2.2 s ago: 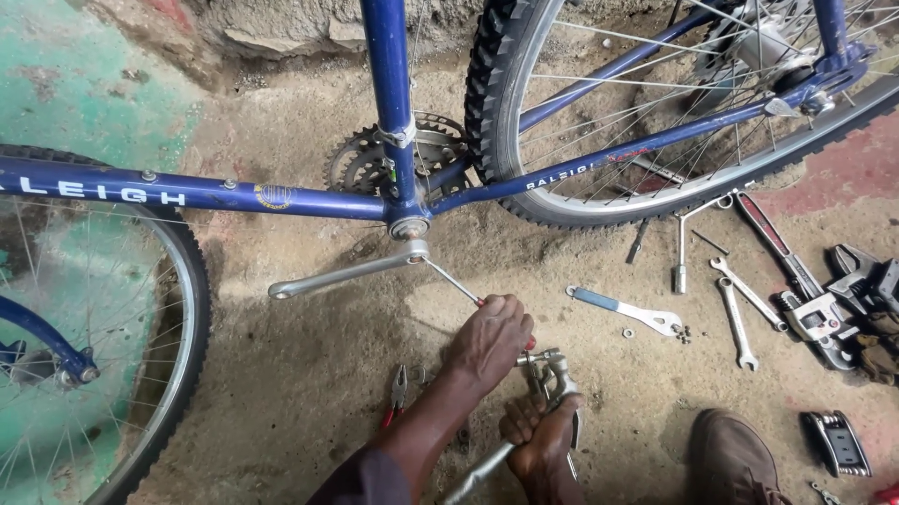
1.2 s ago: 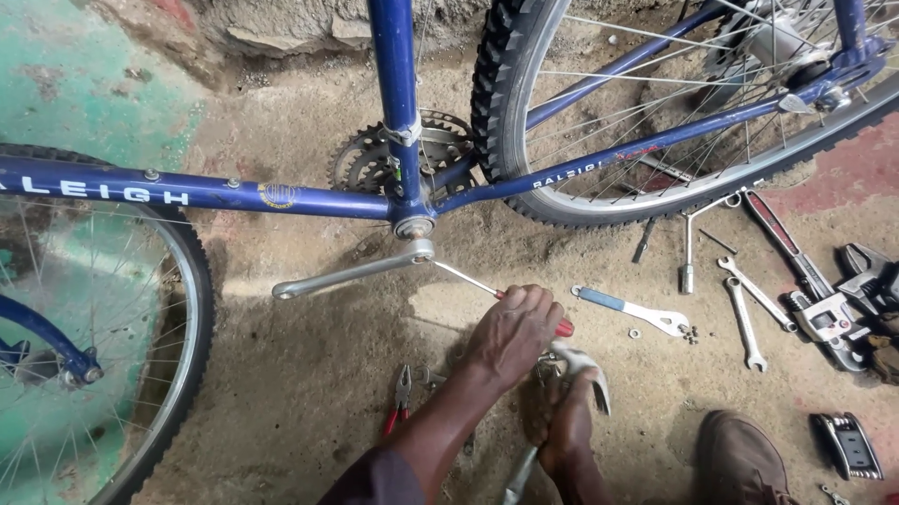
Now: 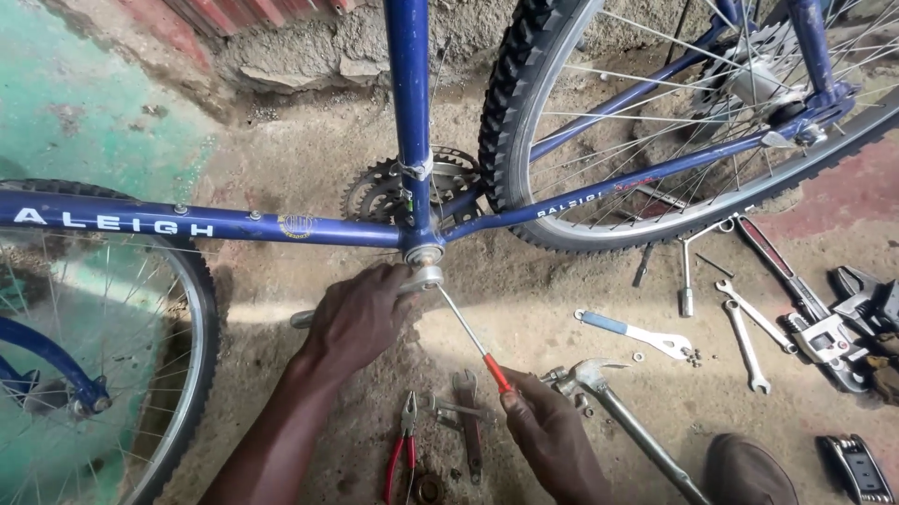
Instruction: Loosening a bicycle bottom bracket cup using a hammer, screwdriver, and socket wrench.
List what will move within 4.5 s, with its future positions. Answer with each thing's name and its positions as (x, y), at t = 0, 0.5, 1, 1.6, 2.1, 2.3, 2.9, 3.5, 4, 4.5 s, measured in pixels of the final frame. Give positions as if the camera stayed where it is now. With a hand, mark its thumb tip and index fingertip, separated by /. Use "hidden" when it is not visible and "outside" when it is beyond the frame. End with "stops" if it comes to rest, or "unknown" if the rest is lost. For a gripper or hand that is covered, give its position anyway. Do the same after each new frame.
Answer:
red-handled screwdriver: (482, 351) (472, 355) (445, 359) (493, 342) (503, 339) (483, 354) (453, 359) (474, 358) (466, 360) (489, 341)
left hand: (408, 292)/(403, 268) (399, 287)/(415, 256) (414, 287)/(417, 257) (416, 286)/(413, 259) (421, 290)/(413, 277) (416, 287)/(417, 258) (414, 286)/(416, 258) (421, 286)/(416, 256) stops
right hand: (507, 397)/(493, 376) (486, 402)/(481, 375) (438, 405)/(446, 371) (514, 377)/(505, 355) (520, 382)/(509, 363) (504, 396)/(491, 377) (458, 412)/(452, 379) (463, 413)/(463, 388) (470, 412)/(479, 376) (511, 382)/(500, 353)

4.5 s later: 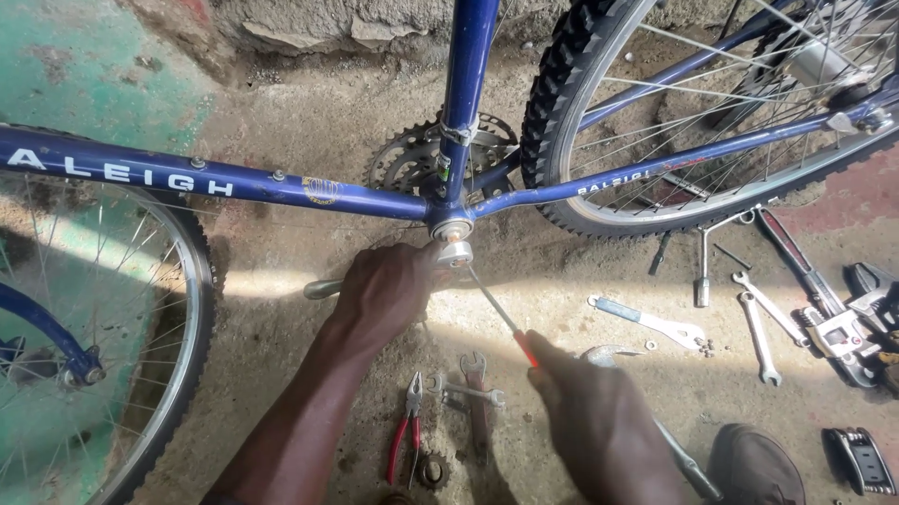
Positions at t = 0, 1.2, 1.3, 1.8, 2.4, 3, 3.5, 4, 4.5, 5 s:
red-handled screwdriver: (513, 328) (533, 295) (536, 303) (541, 295) (532, 309) (540, 309) (531, 345) (548, 315) (540, 321) (536, 325)
silver crank arm: (389, 274) (396, 270) (397, 270) (397, 271) (394, 275) (399, 275) (457, 201) (504, 200) stops
left hand: (412, 267)/(426, 233) (383, 283)/(372, 262) (381, 284)/(373, 264) (386, 286)/(371, 262) (382, 290)/(372, 265) (379, 291)/(369, 268) (437, 215)/(443, 189) (453, 255)/(454, 246) (443, 270)/(456, 243) (443, 265)/(456, 241)
right hand: (537, 372)/(523, 341) (626, 318)/(552, 281) (621, 333)/(559, 296) (618, 323)/(557, 278) (590, 352)/(547, 306) (616, 378)/(551, 309) (599, 372)/(558, 364) (603, 356)/(579, 333) (594, 366)/(570, 347) (587, 371)/(562, 352)

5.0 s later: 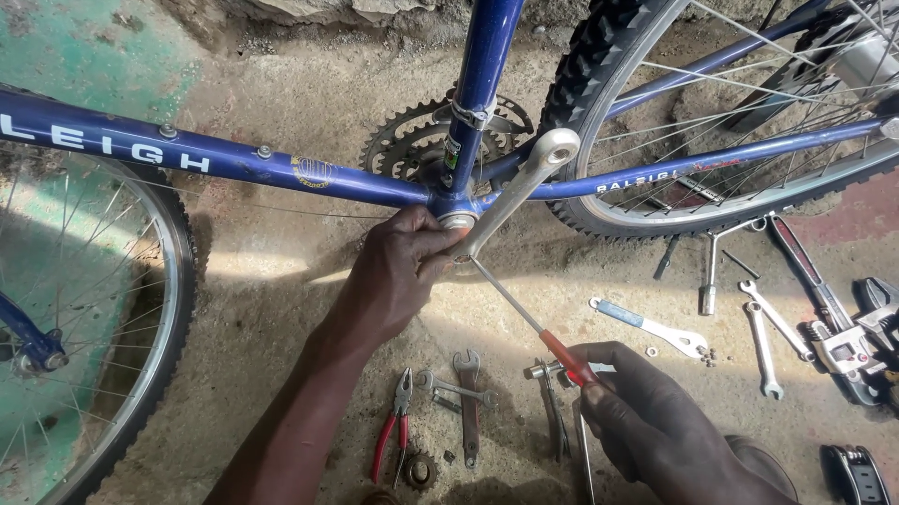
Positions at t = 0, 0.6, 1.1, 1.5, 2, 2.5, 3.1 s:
red-handled screwdriver: (541, 332) (528, 340) (532, 339) (528, 335) (514, 347) (526, 345) (525, 344)
silver crank arm: (518, 192) (530, 197) (480, 196) (384, 222) (378, 234) (378, 269) (373, 268)
left hand: (447, 262)/(461, 238) (451, 262)/(468, 239) (448, 264)/(455, 255) (411, 212)/(429, 245) (396, 213)/(403, 253) (362, 226)/(376, 271) (357, 225)/(375, 268)
right hand: (594, 385)/(566, 362) (568, 383)/(517, 369) (562, 385)/(534, 363) (565, 378)/(531, 363) (554, 397)/(527, 385) (566, 385)/(529, 392) (564, 385)/(528, 385)

